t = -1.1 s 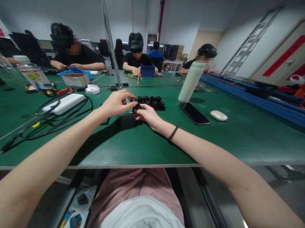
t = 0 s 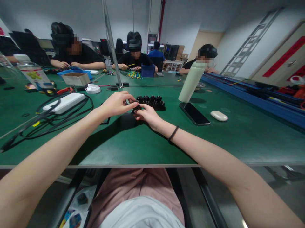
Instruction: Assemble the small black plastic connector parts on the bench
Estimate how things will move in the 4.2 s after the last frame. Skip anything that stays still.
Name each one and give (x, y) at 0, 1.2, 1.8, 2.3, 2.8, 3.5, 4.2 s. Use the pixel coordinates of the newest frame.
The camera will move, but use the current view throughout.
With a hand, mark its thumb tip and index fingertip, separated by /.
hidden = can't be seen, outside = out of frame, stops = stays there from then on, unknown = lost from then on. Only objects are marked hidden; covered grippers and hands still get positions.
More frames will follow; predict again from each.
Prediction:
left hand: (138, 104)/(136, 104) (136, 101)/(133, 103) (132, 100)/(128, 107) (133, 102)/(129, 109) (133, 101)/(133, 106) (135, 109)/(138, 102) (137, 109)/(137, 103)

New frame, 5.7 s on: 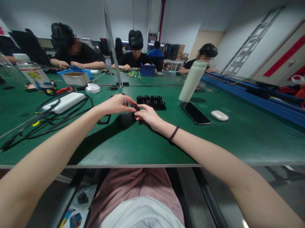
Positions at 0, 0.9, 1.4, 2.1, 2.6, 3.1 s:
left hand: (136, 111)/(137, 107) (137, 109)/(137, 105) (135, 107)/(136, 103) (133, 108)/(135, 103) (132, 109)/(134, 104) (129, 112)/(129, 104)

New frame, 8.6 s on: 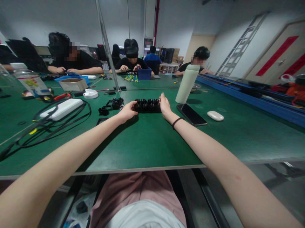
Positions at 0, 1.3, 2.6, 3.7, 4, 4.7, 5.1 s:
left hand: (138, 114)/(138, 102) (140, 113)/(137, 102) (111, 106)/(101, 109) (112, 117)/(106, 115) (115, 118)/(107, 115) (119, 112)/(107, 115) (121, 108)/(109, 113)

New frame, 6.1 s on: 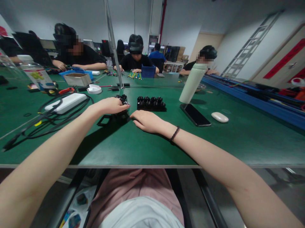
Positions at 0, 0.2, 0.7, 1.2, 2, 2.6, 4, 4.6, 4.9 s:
left hand: (131, 107)/(120, 115) (132, 107)/(121, 114) (138, 102)/(132, 110) (139, 100)/(139, 104) (144, 106)/(140, 104) (142, 108)/(138, 101) (140, 109)/(138, 102) (140, 108)/(139, 102) (139, 106)/(138, 99)
right hand: (133, 122)/(130, 119) (133, 121)/(132, 117) (135, 107)/(137, 107) (142, 101)/(140, 105) (143, 102)/(142, 103) (142, 101)/(140, 107) (141, 102)/(140, 104) stops

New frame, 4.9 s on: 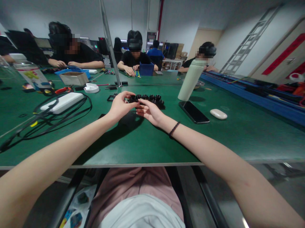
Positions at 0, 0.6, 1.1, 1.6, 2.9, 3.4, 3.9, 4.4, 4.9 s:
small black plastic connector: (133, 99) (137, 97) (137, 98) (137, 99) (134, 99) (137, 102) (138, 105) (137, 103) (135, 97)
left hand: (137, 104)/(135, 97) (141, 101)/(139, 94) (141, 103)/(138, 96) (139, 104)/(136, 96) (135, 103)/(134, 95) (140, 106)/(139, 98) (139, 109)/(139, 102) (138, 108)/(140, 100) (134, 101)/(137, 92)

